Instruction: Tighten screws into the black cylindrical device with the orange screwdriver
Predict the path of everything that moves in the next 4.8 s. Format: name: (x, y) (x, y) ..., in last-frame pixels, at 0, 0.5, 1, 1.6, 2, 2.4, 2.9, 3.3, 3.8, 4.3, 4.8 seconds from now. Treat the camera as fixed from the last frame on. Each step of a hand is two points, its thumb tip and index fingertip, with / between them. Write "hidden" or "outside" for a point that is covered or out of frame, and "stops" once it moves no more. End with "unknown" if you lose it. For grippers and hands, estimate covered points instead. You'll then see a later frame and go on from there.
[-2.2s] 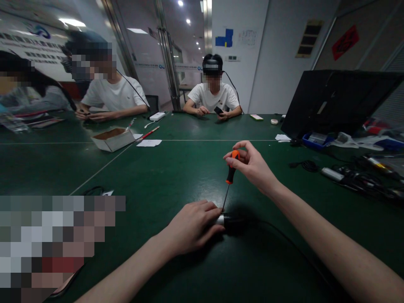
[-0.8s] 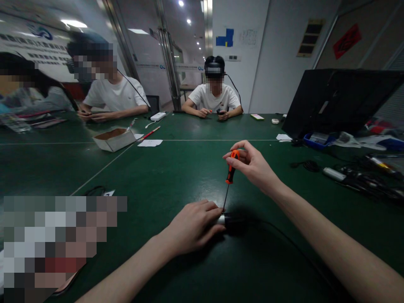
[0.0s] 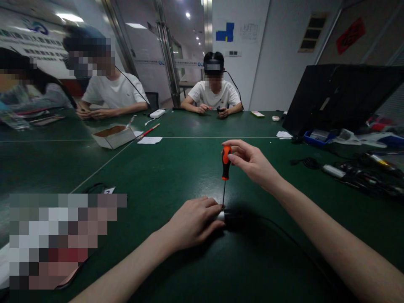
orange and black screwdriver: (225, 170) (227, 173) (232, 173) (232, 173) (227, 172) (228, 171) (231, 171) (232, 172) (233, 168) (239, 156) (231, 190)
right hand: (226, 158)/(224, 149) (226, 159)/(226, 150) (227, 155)/(235, 148) (226, 157)/(234, 148) (227, 159)/(224, 149) (228, 160)/(226, 149) (227, 159)/(230, 149) (227, 160)/(230, 150) (231, 156)/(232, 147) (237, 160)/(228, 154) (229, 201)/(226, 200)

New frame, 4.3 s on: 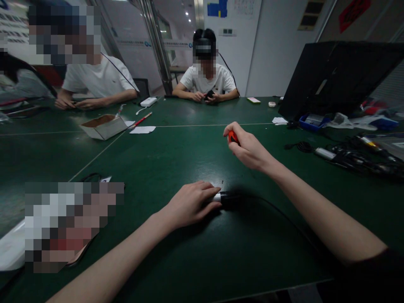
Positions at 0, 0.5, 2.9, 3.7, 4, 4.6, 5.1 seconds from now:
orange and black screwdriver: (232, 140) (226, 175) (333, 171) hidden hidden (232, 198) (234, 197)
black and silver corded cylindrical device: (218, 198) (218, 198) (336, 171) stops
tiny black screw: (222, 183) hidden (213, 172) (211, 173) hidden hidden hidden
left hand: (219, 203)/(222, 193) (219, 204)/(220, 196) (220, 204)/(224, 196) (218, 202)/(221, 196) (218, 202)/(221, 196) (215, 198)/(220, 197) (216, 193)/(217, 198)
right hand: (231, 144)/(222, 138) (224, 184)/(221, 183) (318, 168)/(320, 167) (214, 174)/(211, 172) unknown

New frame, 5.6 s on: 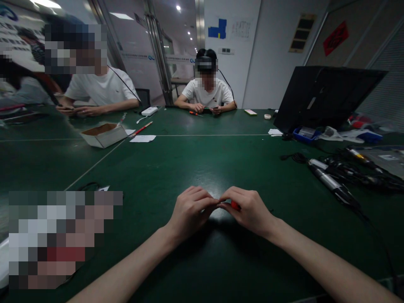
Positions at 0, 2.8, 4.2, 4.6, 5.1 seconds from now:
orange and black screwdriver: (235, 205) hidden hidden (308, 187) (293, 179)
black and silver corded cylindrical device: (331, 183) hidden hidden (297, 181) (229, 203)
left hand: (218, 202)/(218, 204) (217, 204)/(222, 200) (216, 204)/(221, 199) (217, 204)/(222, 200) (221, 214)/(226, 201)

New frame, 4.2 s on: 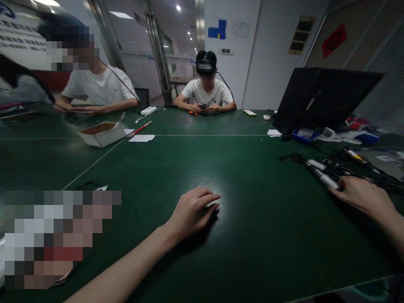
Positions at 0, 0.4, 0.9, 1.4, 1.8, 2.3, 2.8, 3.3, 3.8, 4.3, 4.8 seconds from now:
orange and black screwdriver: hidden (306, 187) (292, 180) (270, 169) (242, 155) (248, 164) (228, 180) (226, 179) (223, 185) (218, 191) (220, 186)
black and silver corded cylindrical device: hidden (296, 182) (228, 203) (213, 208) (211, 210) (210, 210) (213, 210) (213, 209) (214, 211) stops
left hand: (216, 204)/(221, 199) (216, 204)/(221, 200) (220, 214)/(226, 201) (210, 219)/(221, 192) (210, 219)/(219, 202) (210, 221)/(218, 206) (215, 215)/(223, 209) (216, 214)/(224, 212) (215, 214)/(220, 213) (213, 214)/(218, 216) (215, 214)/(217, 217)

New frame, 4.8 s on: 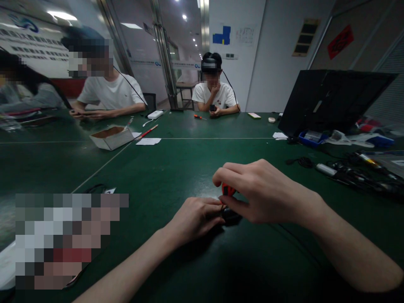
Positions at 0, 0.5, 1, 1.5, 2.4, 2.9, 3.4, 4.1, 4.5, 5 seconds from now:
left hand: (221, 219)/(223, 222) (221, 221)/(224, 219) (220, 221)/(226, 216) (215, 224)/(219, 214) (220, 217)/(228, 207) stops
right hand: (224, 197)/(220, 191) (229, 199)/(222, 194) (231, 202)/(226, 196) (227, 197)/(230, 195) (234, 195)/(230, 190) (230, 196)/(230, 190) (227, 194)/(232, 190) (228, 197)/(231, 190) (228, 192)/(228, 187) (232, 193)/(222, 187)

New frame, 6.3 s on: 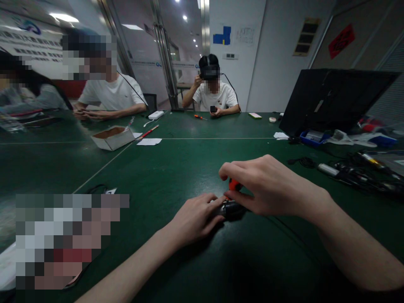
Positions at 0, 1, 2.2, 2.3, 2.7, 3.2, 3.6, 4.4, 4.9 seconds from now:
left hand: (221, 218)/(225, 206) (221, 217)/(222, 206) (221, 217)/(218, 211) (221, 216)/(219, 211) (220, 216)/(219, 212) (220, 217)/(219, 212) (221, 221)/(220, 209) (220, 219)/(219, 210) (218, 216)/(218, 207)
right hand: (230, 191)/(226, 184) (233, 194)/(228, 188) (229, 194)/(233, 188) (231, 195)/(232, 189) (230, 192)/(230, 187) (229, 194)/(230, 188) (233, 193)/(231, 189) (235, 198)/(235, 192) (232, 190)/(231, 188)

